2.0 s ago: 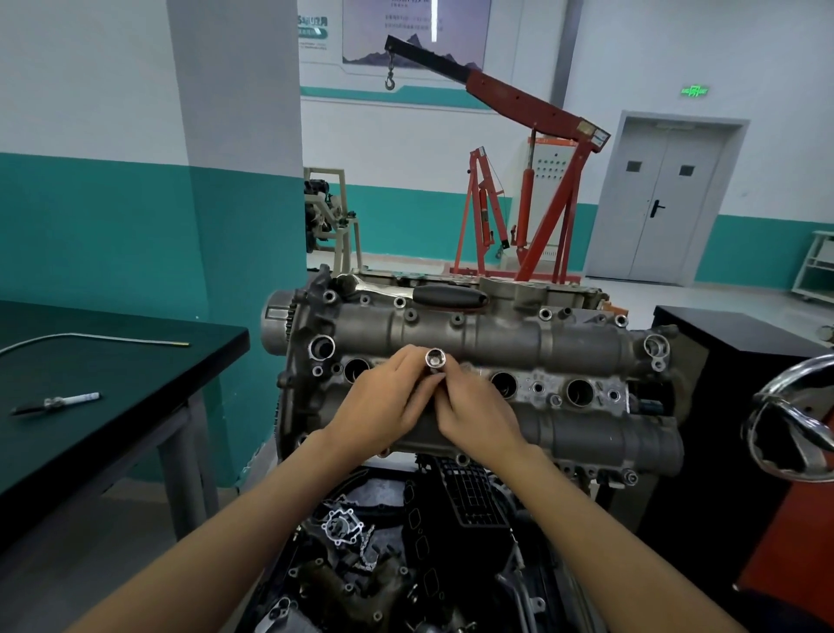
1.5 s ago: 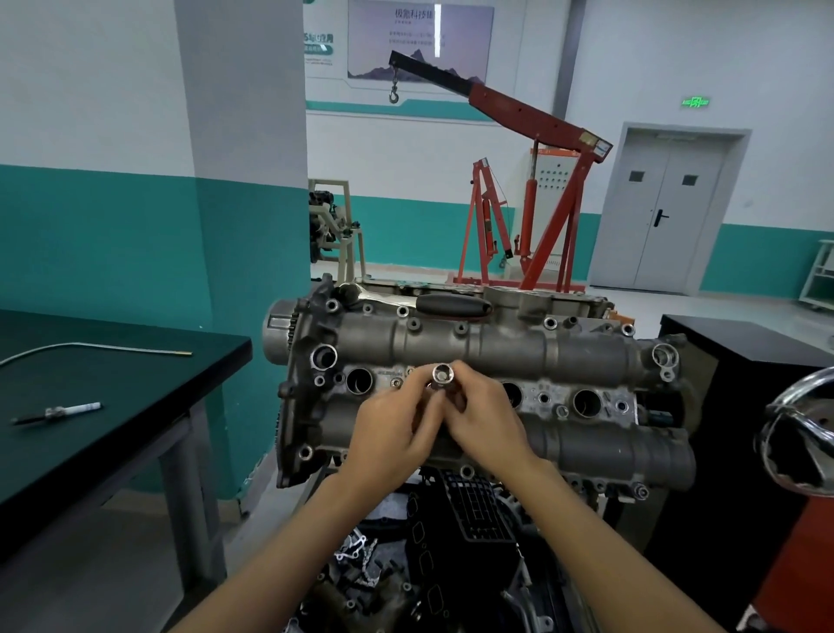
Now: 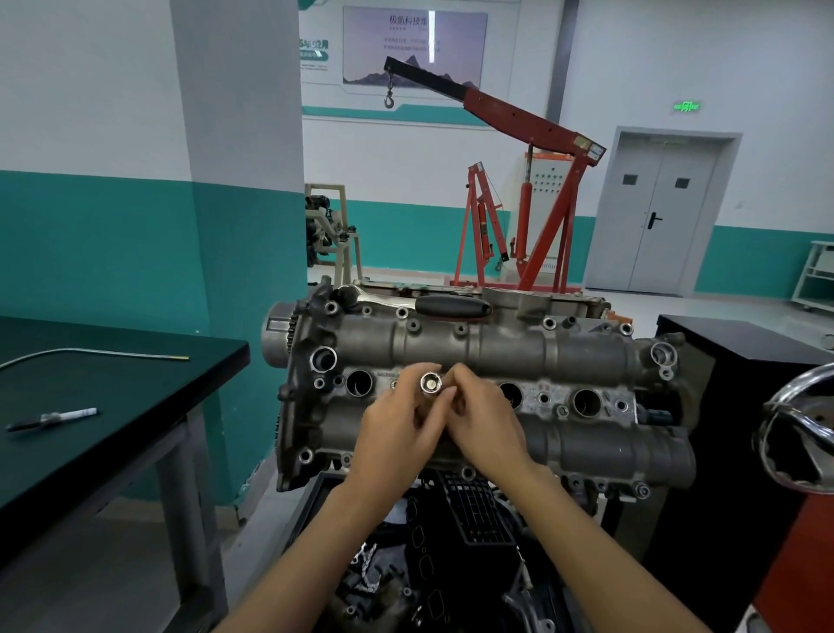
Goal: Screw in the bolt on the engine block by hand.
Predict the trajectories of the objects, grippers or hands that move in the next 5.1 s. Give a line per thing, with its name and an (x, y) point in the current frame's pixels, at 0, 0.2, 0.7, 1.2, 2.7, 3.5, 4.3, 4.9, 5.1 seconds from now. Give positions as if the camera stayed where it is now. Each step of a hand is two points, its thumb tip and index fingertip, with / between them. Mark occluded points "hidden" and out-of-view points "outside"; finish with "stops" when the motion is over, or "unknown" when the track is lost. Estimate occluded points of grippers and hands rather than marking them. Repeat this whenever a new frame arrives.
chrome socket extension bar: (430, 384) (433, 371) (433, 373) (435, 375) (427, 366) (433, 370) stops
left hand: (452, 388)/(442, 375) (442, 383)/(441, 382) (435, 391)/(440, 383) (441, 391)/(442, 374) (437, 388)/(436, 391) (446, 386)/(434, 396) (443, 387)/(429, 390) (444, 385)/(427, 392) (448, 388)/(437, 384)
right hand: (431, 395)/(439, 398) (432, 391)/(431, 389) (434, 395)/(430, 393) (435, 392)/(439, 400) (429, 392)/(424, 371) (429, 394)/(435, 383) (431, 392)/(441, 394) (426, 396)/(429, 379) (436, 390)/(446, 398)

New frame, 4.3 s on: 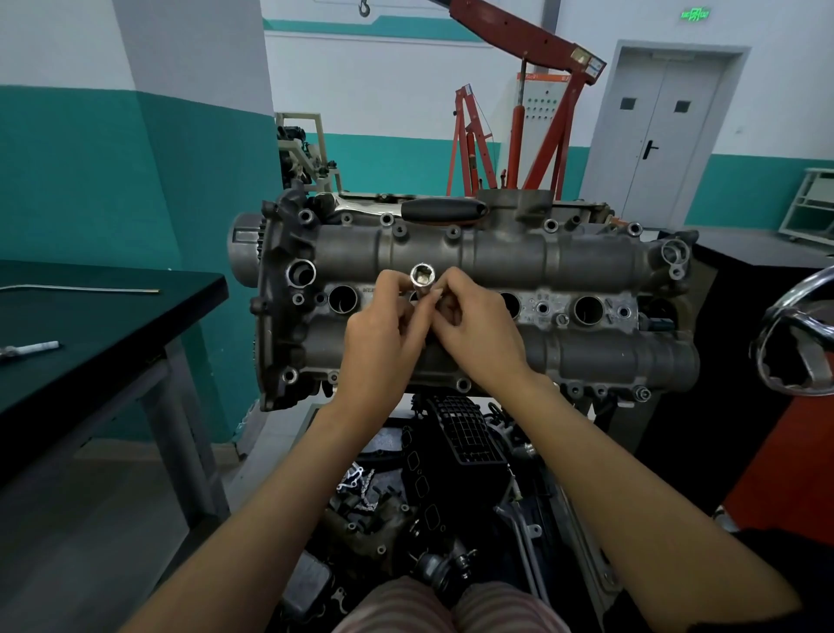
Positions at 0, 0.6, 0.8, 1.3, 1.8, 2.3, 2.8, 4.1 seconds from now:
left hand: (435, 293)/(419, 297) (436, 292)/(417, 299) (440, 295)/(428, 291) (438, 290)/(419, 294) (437, 291)/(419, 302) (428, 289)/(421, 293) (428, 293)/(426, 277) (429, 295)/(426, 283)
right hand: (421, 303)/(432, 305) (417, 308)/(419, 290) (427, 302)/(438, 310) (422, 303)/(432, 302) (415, 307)/(421, 290) (421, 303)/(417, 283) (426, 302)/(426, 302) (426, 303)/(420, 291)

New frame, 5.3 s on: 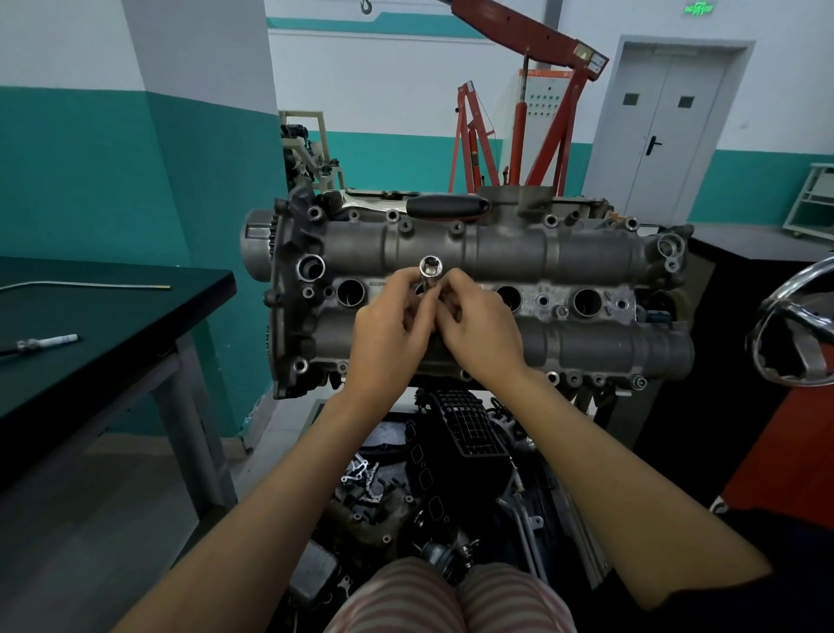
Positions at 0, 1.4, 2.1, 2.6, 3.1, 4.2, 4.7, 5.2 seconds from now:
left hand: (433, 287)/(433, 274) (444, 285)/(424, 293) (444, 285)/(433, 284) (441, 283)/(427, 283) (444, 286)/(426, 285) (441, 290)/(431, 259) (444, 291)/(425, 268) (445, 283)/(423, 287)
right hand: (430, 296)/(438, 300) (423, 292)/(438, 297) (429, 293)/(435, 299) (428, 293)/(434, 300) (430, 296)/(436, 297) (432, 295)/(424, 290) (428, 298)/(434, 295) (426, 298)/(432, 286)

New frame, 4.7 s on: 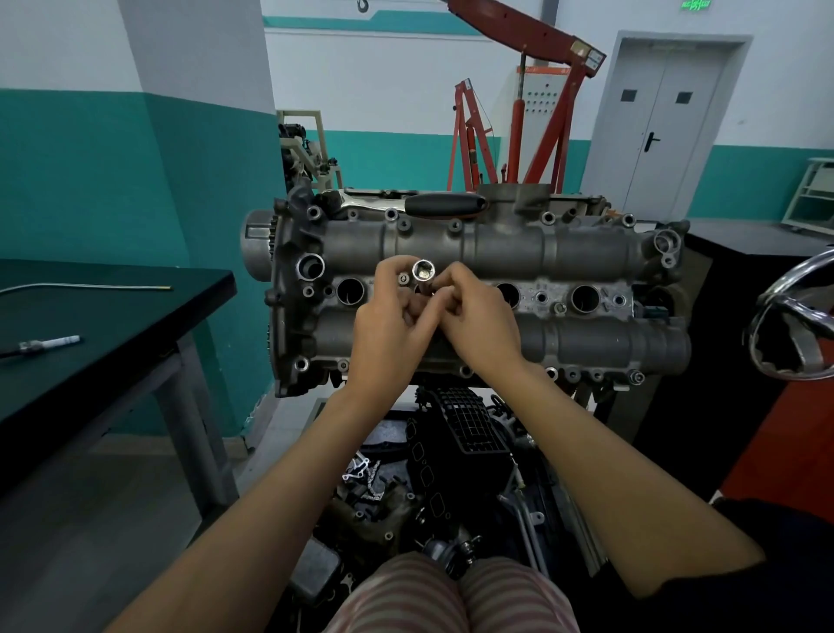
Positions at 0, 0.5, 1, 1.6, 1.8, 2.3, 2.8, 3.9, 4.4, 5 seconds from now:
left hand: (443, 288)/(424, 266) (444, 281)/(422, 285) (441, 278)/(421, 286) (445, 282)/(421, 290) (433, 293)/(431, 270) (435, 286)/(427, 263) (441, 287)/(426, 276) (435, 283)/(431, 260) (446, 285)/(428, 273) (443, 282)/(430, 274)
right hand: (427, 296)/(433, 293) (425, 296)/(431, 284) (423, 297)/(429, 270) (422, 299)/(432, 285) (435, 295)/(433, 290) (430, 292)/(427, 290) (432, 291)/(423, 288) (428, 293)/(433, 301) stops

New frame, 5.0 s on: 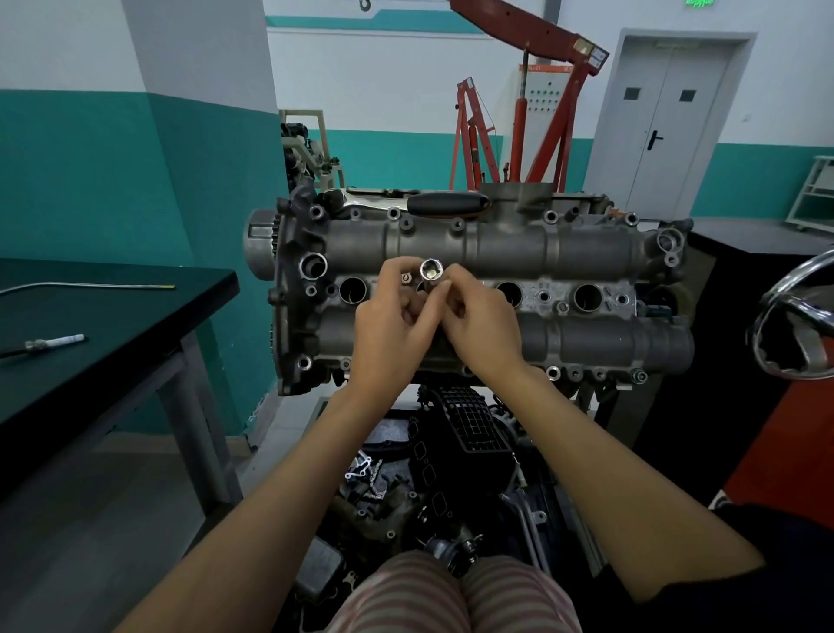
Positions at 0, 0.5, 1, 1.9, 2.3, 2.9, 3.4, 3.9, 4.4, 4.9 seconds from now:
left hand: (445, 281)/(432, 273) (447, 290)/(432, 274) (453, 293)/(433, 271) (439, 281)/(424, 291) (430, 282)/(432, 261) (447, 290)/(437, 272) (449, 237)/(452, 218) (447, 225)/(469, 217) (426, 204)/(436, 192) (410, 271)/(422, 247)
right hand: (431, 290)/(436, 293) (435, 293)/(431, 290) (432, 296)/(436, 292) (429, 295)/(425, 266) (438, 288)/(429, 282) (434, 296)/(426, 289) (431, 253)/(424, 246) (423, 263)/(399, 264) (445, 261)/(444, 250) (476, 205)/(469, 205)

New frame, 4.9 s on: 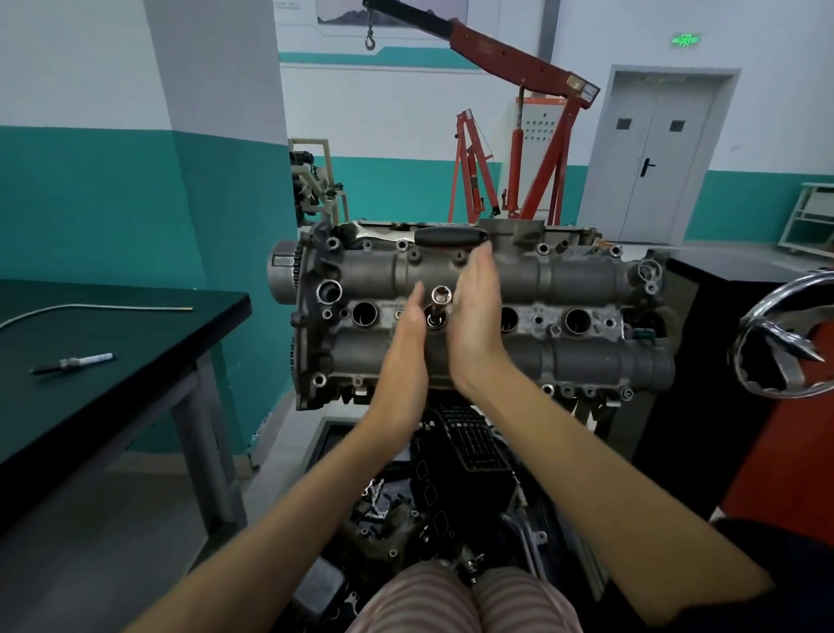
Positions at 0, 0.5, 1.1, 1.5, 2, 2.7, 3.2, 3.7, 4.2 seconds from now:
left hand: (417, 299)/(427, 277) (427, 326)/(438, 296) (438, 311)/(441, 301) (450, 304)/(426, 312) (439, 311)/(440, 310) (441, 311)/(439, 312) (429, 310)/(433, 299) (441, 314)/(441, 299) (448, 312)/(440, 315)
right hand: (475, 243)/(469, 241) (462, 243)/(439, 237) (430, 329)/(440, 317) (429, 322)/(438, 318) (439, 326)/(451, 318) (436, 328)/(448, 323) (439, 319)/(445, 316) (442, 324)/(447, 325) (440, 320)/(445, 315)

